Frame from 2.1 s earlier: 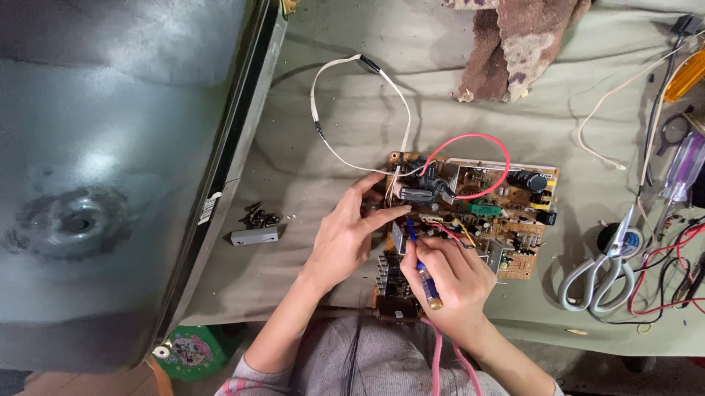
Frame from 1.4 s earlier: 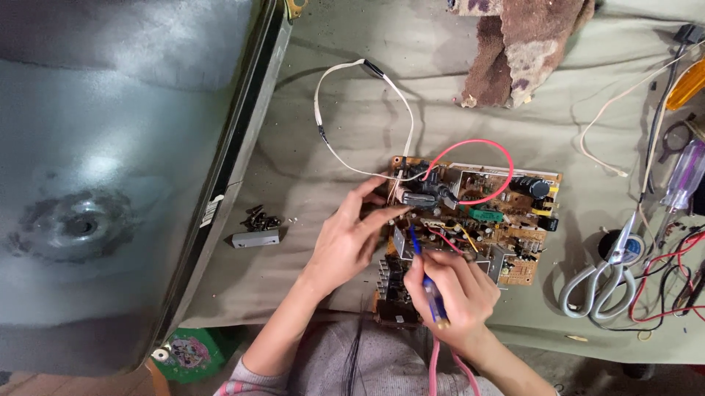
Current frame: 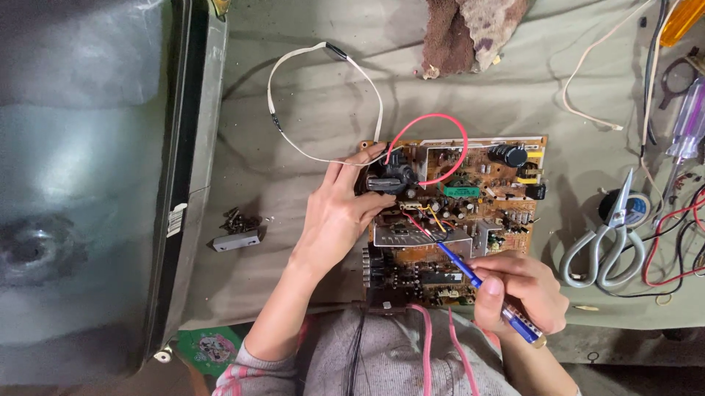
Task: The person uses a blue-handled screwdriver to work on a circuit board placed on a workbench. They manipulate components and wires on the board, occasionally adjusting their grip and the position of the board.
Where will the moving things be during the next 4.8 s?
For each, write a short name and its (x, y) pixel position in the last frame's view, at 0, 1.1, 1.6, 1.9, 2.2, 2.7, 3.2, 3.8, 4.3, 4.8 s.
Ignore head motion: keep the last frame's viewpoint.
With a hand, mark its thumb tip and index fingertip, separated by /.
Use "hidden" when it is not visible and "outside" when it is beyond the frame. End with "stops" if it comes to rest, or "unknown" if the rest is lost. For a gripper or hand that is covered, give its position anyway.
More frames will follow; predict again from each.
blue-handled screwdriver: (481, 286) (424, 255) (425, 255) (437, 271) (547, 252) (523, 233) (512, 214) (514, 213) (514, 209) (509, 201)
left hand: (385, 202)/(394, 200) (384, 199)/(387, 198) (384, 195)/(373, 206) (386, 198)/(382, 197) (365, 196)/(368, 198) (502, 166)/(509, 166) (466, 172)/(521, 139) (466, 168)/(517, 141) (459, 172)/(514, 141) (461, 166)/(515, 138)
right hand: (493, 280)/(486, 287) (415, 238)/(427, 252) (419, 238)/(430, 253) (439, 266)/(445, 273) (589, 250)/(547, 229) (506, 222)/(512, 213) (496, 201)/(507, 201) (500, 200)/(507, 203) (500, 194)/(505, 201) (494, 186)/(501, 194)

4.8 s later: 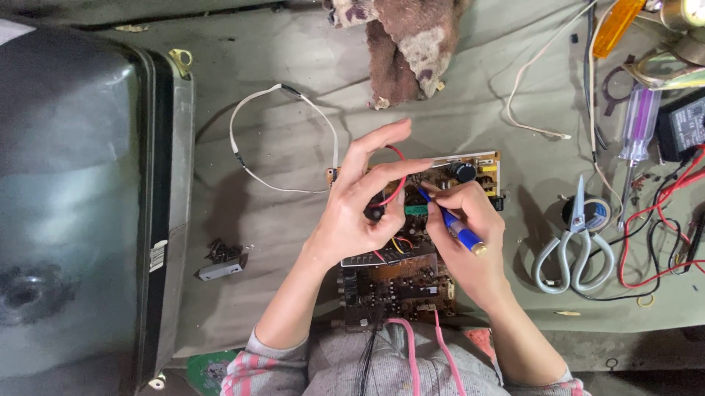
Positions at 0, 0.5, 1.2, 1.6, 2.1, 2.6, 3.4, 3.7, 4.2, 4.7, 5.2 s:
blue-handled screwdriver: (447, 217) (441, 219) (434, 220) (435, 222) (432, 221) (430, 222) (424, 224) (423, 224) (490, 252) (533, 286) (503, 270)
left hand: (388, 191)/(424, 164) (380, 198)/(422, 166) (383, 197)/(422, 168) (385, 200)/(424, 169) (389, 195)/(425, 169) (392, 191)/(426, 167) (395, 188)/(428, 169) (396, 188)/(429, 170) (406, 185)/(435, 170) (456, 284)/(457, 256) (445, 260)/(438, 244)
right hand: (434, 204)/(439, 210) (429, 209)/(434, 216) (423, 211)/(430, 215) (422, 214)/(430, 217) (422, 214)/(430, 216) (421, 211)/(426, 216) (412, 210)/(419, 212) (415, 208)/(422, 213) (472, 229)/(466, 233) (519, 270)/(527, 269) (492, 250)/(495, 248)

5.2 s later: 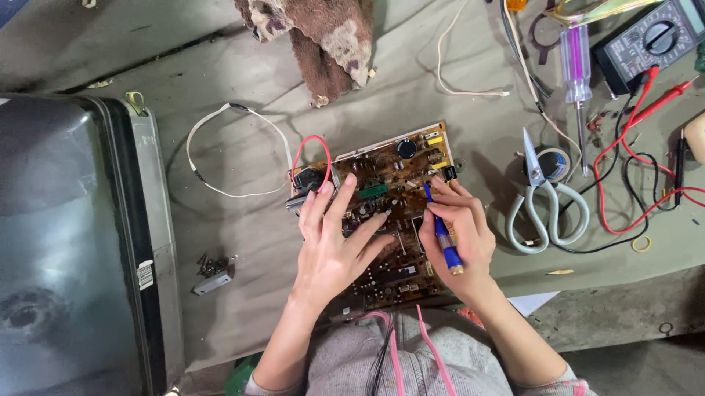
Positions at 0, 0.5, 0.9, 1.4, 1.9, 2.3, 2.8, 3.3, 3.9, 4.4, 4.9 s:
blue-handled screwdriver: (441, 227) (440, 211) (440, 209) (432, 212) (433, 214) (419, 211) (417, 209) (408, 204) (404, 205) (425, 224) (495, 283)
left hand: (393, 230)/(381, 215) (391, 222)/(380, 203) (390, 220)/(380, 203) (391, 221)/(380, 203) (388, 221)/(378, 203) (388, 221)/(378, 203) (386, 220)/(378, 204) (384, 223)/(376, 204) (384, 222)/(378, 205) (386, 227)/(378, 212) (325, 250)/(323, 246)
right hand: (428, 210)/(428, 207) (430, 195)/(430, 192) (431, 197)/(428, 193) (423, 197)/(420, 195) (422, 197)/(422, 196) (410, 200)/(409, 197) (407, 197)/(406, 195) (400, 191)/(398, 191) (396, 189)/(393, 194) (409, 208)/(406, 206) (486, 275)/(488, 268)

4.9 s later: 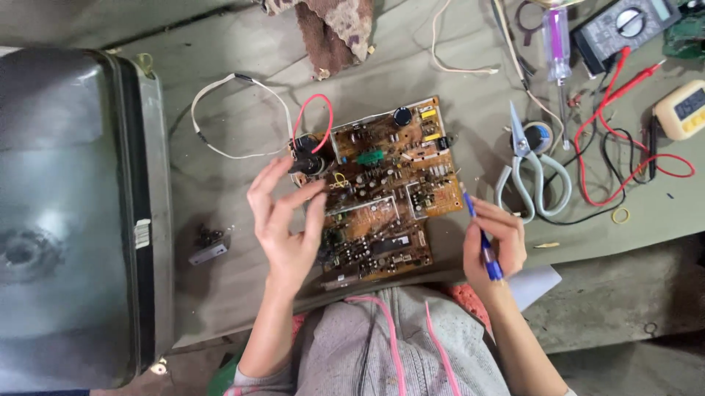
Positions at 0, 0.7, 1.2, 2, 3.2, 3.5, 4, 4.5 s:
blue-handled screwdriver: (480, 231) (492, 251) (484, 250) (480, 238) (408, 208) (403, 207) (407, 253) (402, 226)
brown circuit board with attached wires: (377, 191) (377, 191) (377, 191) (377, 191) (375, 198) (370, 192) (386, 199) (375, 207)
left hand: (321, 193)/(320, 186) (378, 286)/(362, 252) (383, 291)/(371, 257) (379, 277)/(365, 246) (322, 218)/(320, 217) (314, 217)/(312, 215) (292, 237)/(303, 224) (341, 152)/(351, 158)
right hand: (472, 223)/(474, 219) (485, 239)/(487, 234) (477, 238)/(478, 233) (466, 228)/(472, 213) (377, 206)/(380, 203) (370, 204)/(379, 201) (375, 245)/(385, 249) (378, 228)/(386, 235)

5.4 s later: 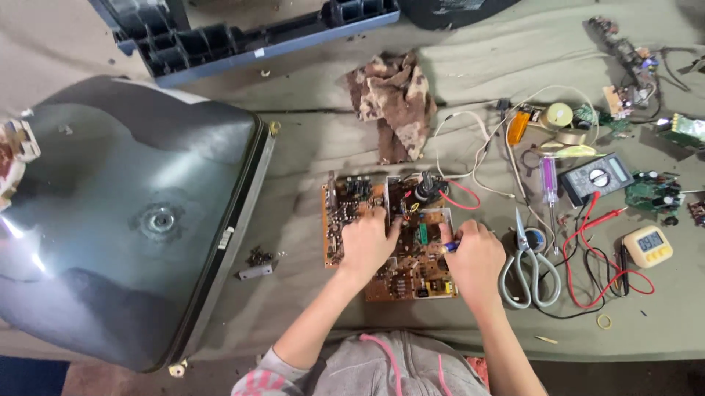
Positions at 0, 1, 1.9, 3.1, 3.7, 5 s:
blue-handled screwdriver: (463, 243) (428, 280) (391, 268) (414, 237) (411, 239) (418, 233)
brown circuit board with attached wires: (394, 234) (383, 224) stops
left hand: (401, 224)/(382, 225) (398, 208)/(381, 211) (374, 250)/(377, 258) (387, 216)/(388, 201) (388, 216)/(386, 208) (387, 214)/(386, 213)
right hand: (444, 226)/(461, 241) (413, 262)/(428, 277) (400, 286)/(400, 264) (416, 251)/(415, 233) (418, 259)/(412, 234) (419, 239)/(416, 227)

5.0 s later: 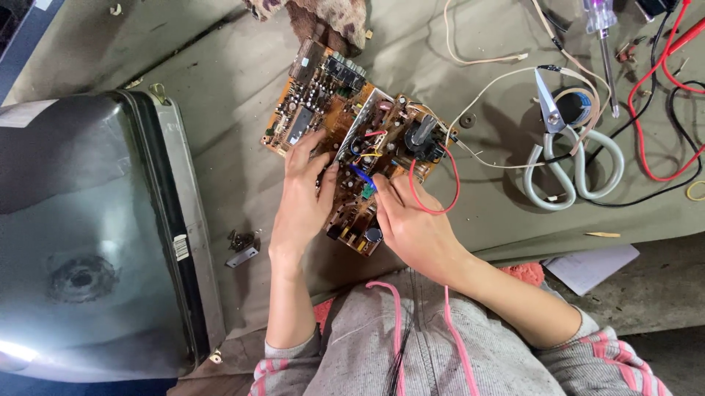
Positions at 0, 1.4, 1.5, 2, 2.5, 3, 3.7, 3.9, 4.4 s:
left hand: (333, 167)/(335, 162) (336, 167)/(338, 169) (335, 167)/(338, 170) (333, 169)/(339, 173) (334, 169)/(337, 170) (327, 173)/(334, 177) (327, 173)/(329, 173) (360, 193)/(364, 182) (363, 202)/(357, 204)
right hand: (378, 194)/(372, 176) (383, 184)/(380, 173) (385, 179)/(381, 170) (391, 186)/(385, 178) (383, 189)/(390, 173) (378, 185)/(386, 186) (389, 191)/(388, 190) (374, 200)/(379, 182) (377, 206)/(368, 194)

